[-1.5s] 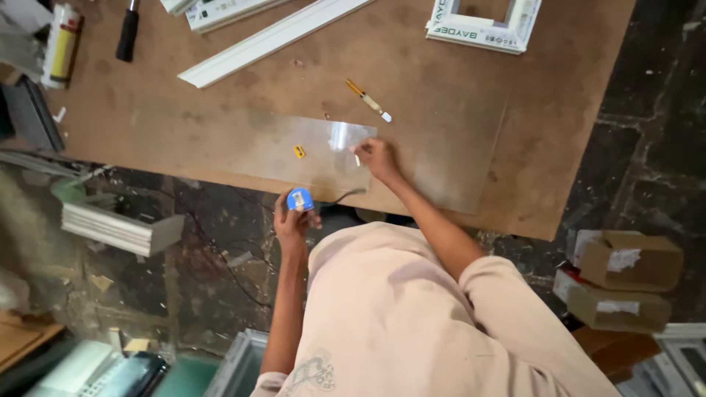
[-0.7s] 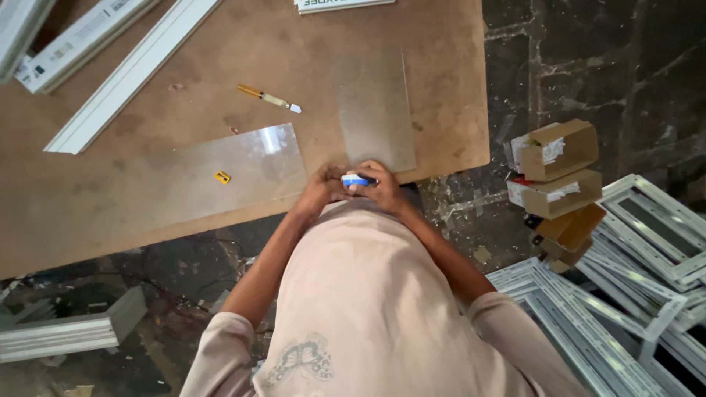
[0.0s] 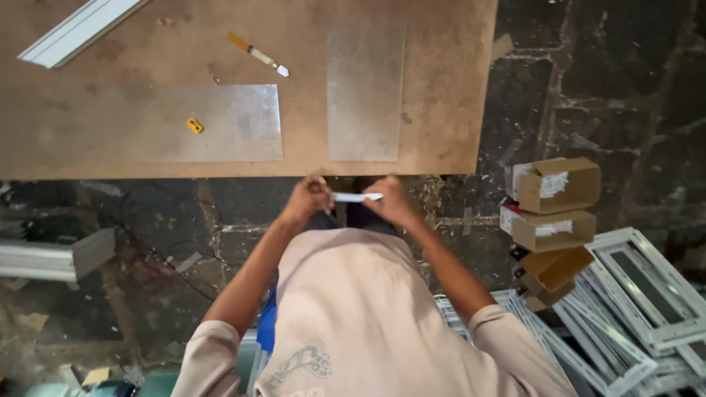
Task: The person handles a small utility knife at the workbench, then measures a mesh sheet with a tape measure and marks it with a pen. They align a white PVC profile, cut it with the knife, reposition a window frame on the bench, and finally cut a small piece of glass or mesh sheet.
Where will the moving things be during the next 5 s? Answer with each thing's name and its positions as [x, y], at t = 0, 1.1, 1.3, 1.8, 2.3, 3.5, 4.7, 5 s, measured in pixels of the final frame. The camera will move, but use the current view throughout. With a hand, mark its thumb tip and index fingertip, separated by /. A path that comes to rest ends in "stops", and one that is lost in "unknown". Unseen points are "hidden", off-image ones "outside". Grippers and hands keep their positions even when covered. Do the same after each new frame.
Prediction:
blue tape measure: [377, 197] [418, 133] [403, 133] [429, 120] [470, 105] [483, 91] stops
short white marking pencil: hidden hidden hidden [360, 110] [432, 86] [431, 95] stops
left hand: [333, 193]/[329, 177] [326, 127]/[320, 130] [323, 127]/[317, 131] [324, 119]/[321, 125] [329, 109]/[328, 114] [331, 101]/[327, 97] stops
right hand: [362, 202]/[363, 195] [413, 137]/[414, 109] [398, 132]/[398, 108] [358, 114]/[366, 87] [423, 93]/[429, 77] [429, 94]/[428, 89] stops

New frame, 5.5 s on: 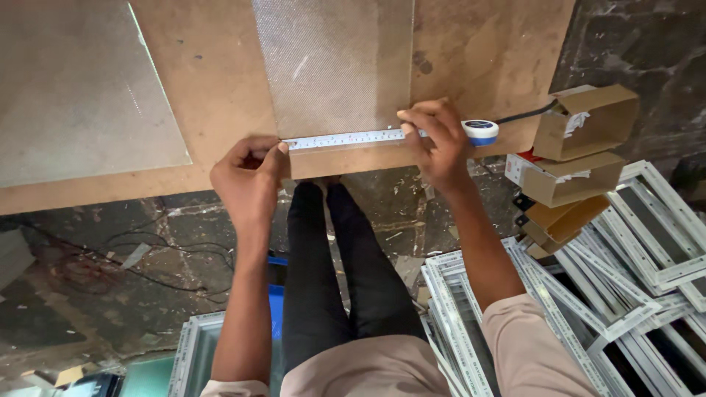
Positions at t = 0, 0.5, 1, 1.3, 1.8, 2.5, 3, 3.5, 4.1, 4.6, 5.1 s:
blue tape measure: [479, 132] [490, 126] [503, 101] outside outside outside outside outside outside outside outside
short white marking pencil: [410, 119] [416, 122] [424, 109] outside outside outside outside outside outside outside outside
left hand: [281, 143]/[278, 142] [279, 143]/[276, 142] [272, 132]/[270, 134] outside outside outside outside outside outside outside outside
right hand: [407, 124]/[405, 113] [403, 127]/[412, 109] [414, 106]/[419, 95] outside outside outside outside outside outside outside outside

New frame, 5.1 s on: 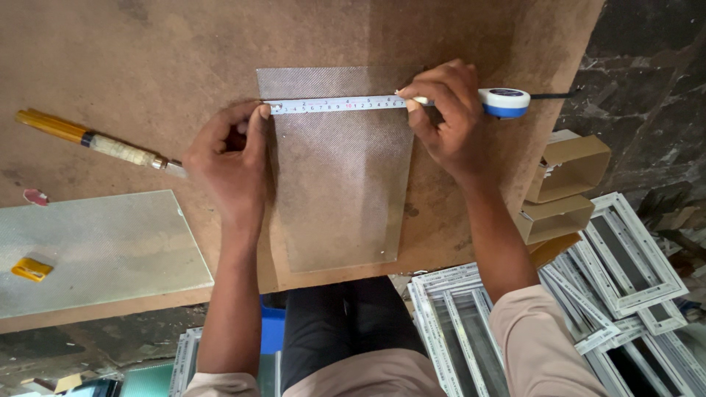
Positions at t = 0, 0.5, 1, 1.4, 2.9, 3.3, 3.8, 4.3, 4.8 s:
blue tape measure: [504, 103] [501, 100] [432, 91] [154, 160] stops
short white marking pencil: [416, 98] [412, 94] [458, 93] [443, 63] outside stops
glass cutter with amber handle: [103, 142] [103, 142] [103, 142] [103, 142] [202, 227] [364, 292] [381, 280] [407, 288] [383, 286]
long white PVC profile: hidden hidden hidden outside outside [182, 224] [349, 189] [349, 182] [355, 181]
left hand: [262, 107]/[255, 104] [258, 107]/[252, 103] [249, 100]/[244, 95] [303, 192]/[301, 182] outside [190, 338]/[125, 308] [356, 246]/[331, 211] [356, 239]/[364, 150] [354, 247]/[367, 156]
right hand: [404, 102]/[408, 95] [404, 96]/[406, 92] [463, 95]/[468, 81] [453, 67]/[442, 50] [159, 238]/[164, 236] [365, 290]/[349, 315] [368, 301]/[369, 290] [413, 288]/[393, 284] [382, 280]/[362, 285]

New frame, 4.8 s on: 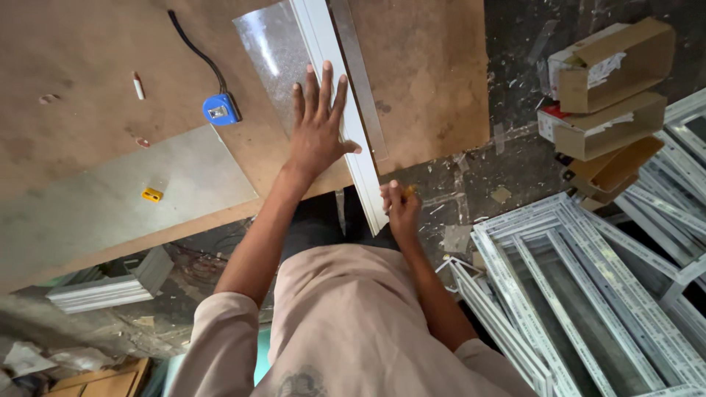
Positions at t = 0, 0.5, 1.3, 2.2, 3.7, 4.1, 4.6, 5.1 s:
glass cutter with amber handle: [404, 195] [397, 188] [379, 192] [382, 188] [363, 56] [353, 40] [398, 95] [381, 178]
long white PVC profile: [338, 94] [334, 86] [328, 81] [323, 61] stops
right hand: [395, 184]/[383, 194] [391, 183]/[390, 169] [372, 194]/[378, 173] [375, 188]/[379, 167] [354, 55]/[357, 27] [342, 34]/[344, 7] [395, 90]/[398, 63] [376, 178]/[380, 158]

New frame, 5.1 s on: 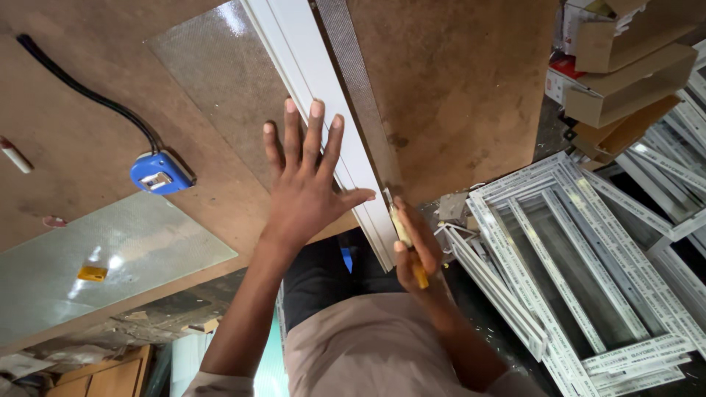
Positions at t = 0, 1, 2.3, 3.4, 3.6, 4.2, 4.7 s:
glass cutter with amber handle: [405, 237] [392, 260] [335, 52] [332, 50] [337, 61] [396, 231] [408, 246]
long white PVC profile: [315, 92] [313, 94] [296, 84] [287, 80] [288, 91] [336, 177] [388, 248]
right hand: [400, 240]/[401, 211] [389, 265]/[382, 233] [327, 50]/outside [324, 38]/outside [333, 55]/[324, 14] [388, 222]/[384, 197] [402, 240]/[398, 223]

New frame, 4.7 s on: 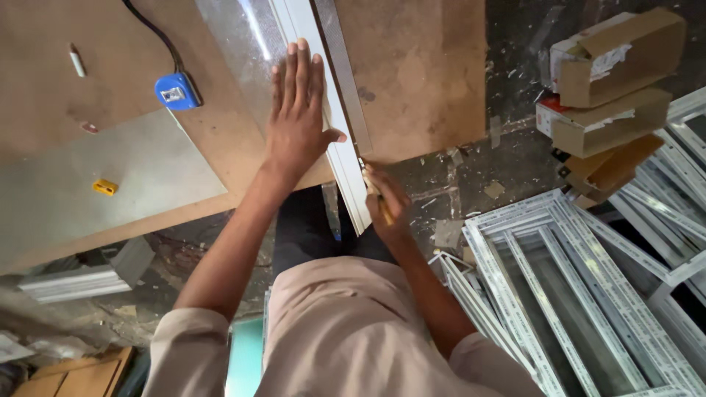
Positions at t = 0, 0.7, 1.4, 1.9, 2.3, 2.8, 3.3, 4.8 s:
blue tape measure: [176, 92] [176, 92] [176, 92] [176, 92] [176, 92] [176, 92] [176, 92] [166, 79]
glass cutter with amber handle: [375, 192] [416, 199] [379, 191] [392, 179] [360, 65] stops
long white PVC profile: [322, 83] [400, 130] stops
small textured glass pane: [270, 68] [290, 71] [294, 116] [297, 107] [297, 120] [277, 117] [162, 81] outside
narrow glass offcut strip: hidden hidden hidden hidden hidden [334, 88] [329, 59] [329, 59]
left hand: [346, 143]/[314, 58] [349, 73]/[302, 26] [346, 128]/[306, 90] [308, 198]/[322, 195] [300, 191]/[317, 181] [286, 192]/[300, 177] [178, 190]/[201, 163] [188, 92]/[209, 94]
right hand: [373, 193]/[371, 177] [446, 194]/[412, 185] [390, 164]/[368, 174] [386, 183]/[385, 164] [356, 152]/[357, 157] [329, 139]/[333, 179] [294, 100]/[305, 92] outside

